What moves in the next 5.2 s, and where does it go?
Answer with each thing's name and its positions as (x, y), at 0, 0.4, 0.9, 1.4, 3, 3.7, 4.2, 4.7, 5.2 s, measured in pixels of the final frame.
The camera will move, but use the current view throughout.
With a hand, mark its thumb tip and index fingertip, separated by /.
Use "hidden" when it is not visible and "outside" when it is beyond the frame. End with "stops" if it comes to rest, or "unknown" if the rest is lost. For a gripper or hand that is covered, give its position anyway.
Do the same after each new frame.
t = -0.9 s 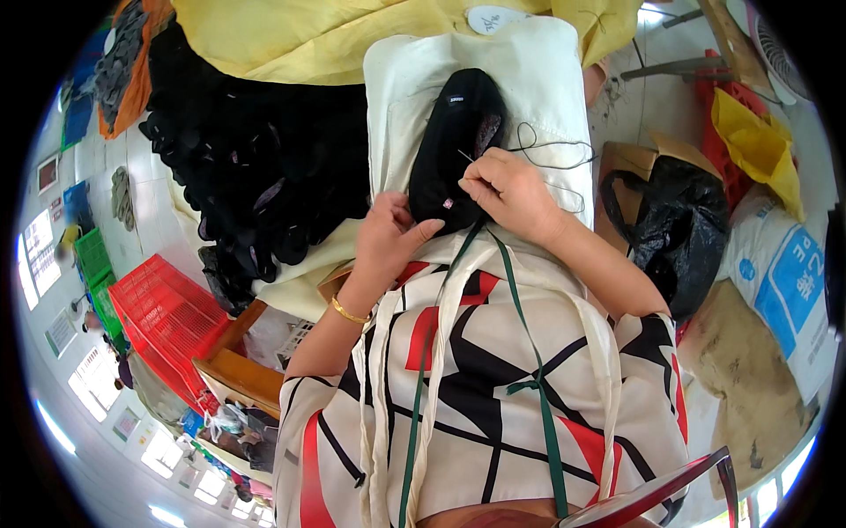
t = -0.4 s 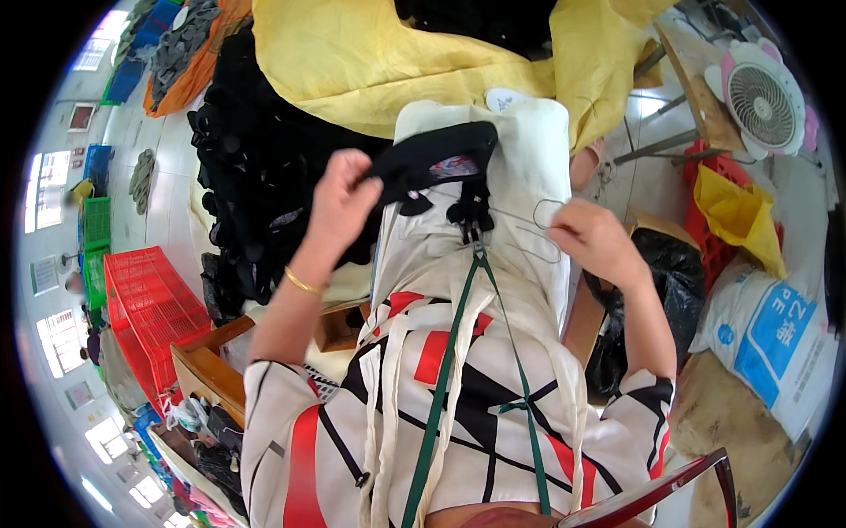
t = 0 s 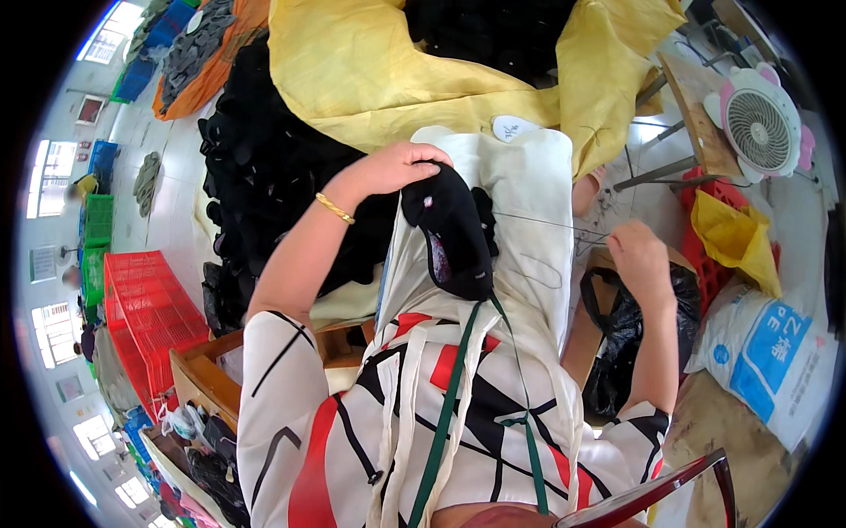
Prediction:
needle with black thread: (566, 230) (513, 210) (519, 182) (516, 182) (513, 193) (538, 225) (543, 211) (536, 219) (533, 221)
left hand: (430, 169)/(440, 164) (438, 188)/(426, 189) (440, 212)/(433, 199) (442, 218)/(437, 208) (437, 195)/(434, 206) (448, 199)/(436, 194) (436, 190)/(424, 192) (430, 193)/(426, 198) (429, 194)/(427, 201)
right hand: (612, 241)/(619, 241) (516, 197)/(516, 187) (458, 213)/(453, 195) (458, 214)/(454, 196) (527, 184)/(531, 206) (555, 249)/(558, 242) (502, 211)/(499, 210) (455, 211)/(454, 208) (450, 212)/(451, 209)

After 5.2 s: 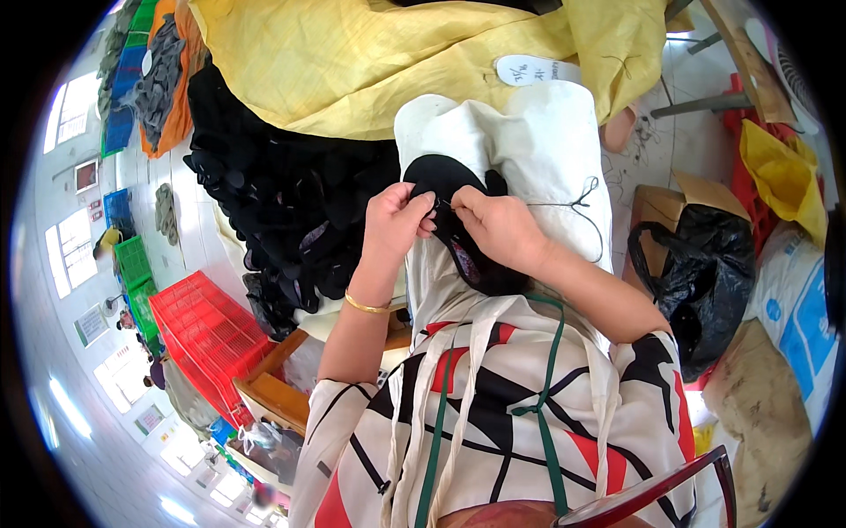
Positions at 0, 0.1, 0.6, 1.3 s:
right hand: (462, 211)/(462, 206) (459, 210)/(460, 204) (459, 206)/(458, 202) (455, 194)/(454, 179)

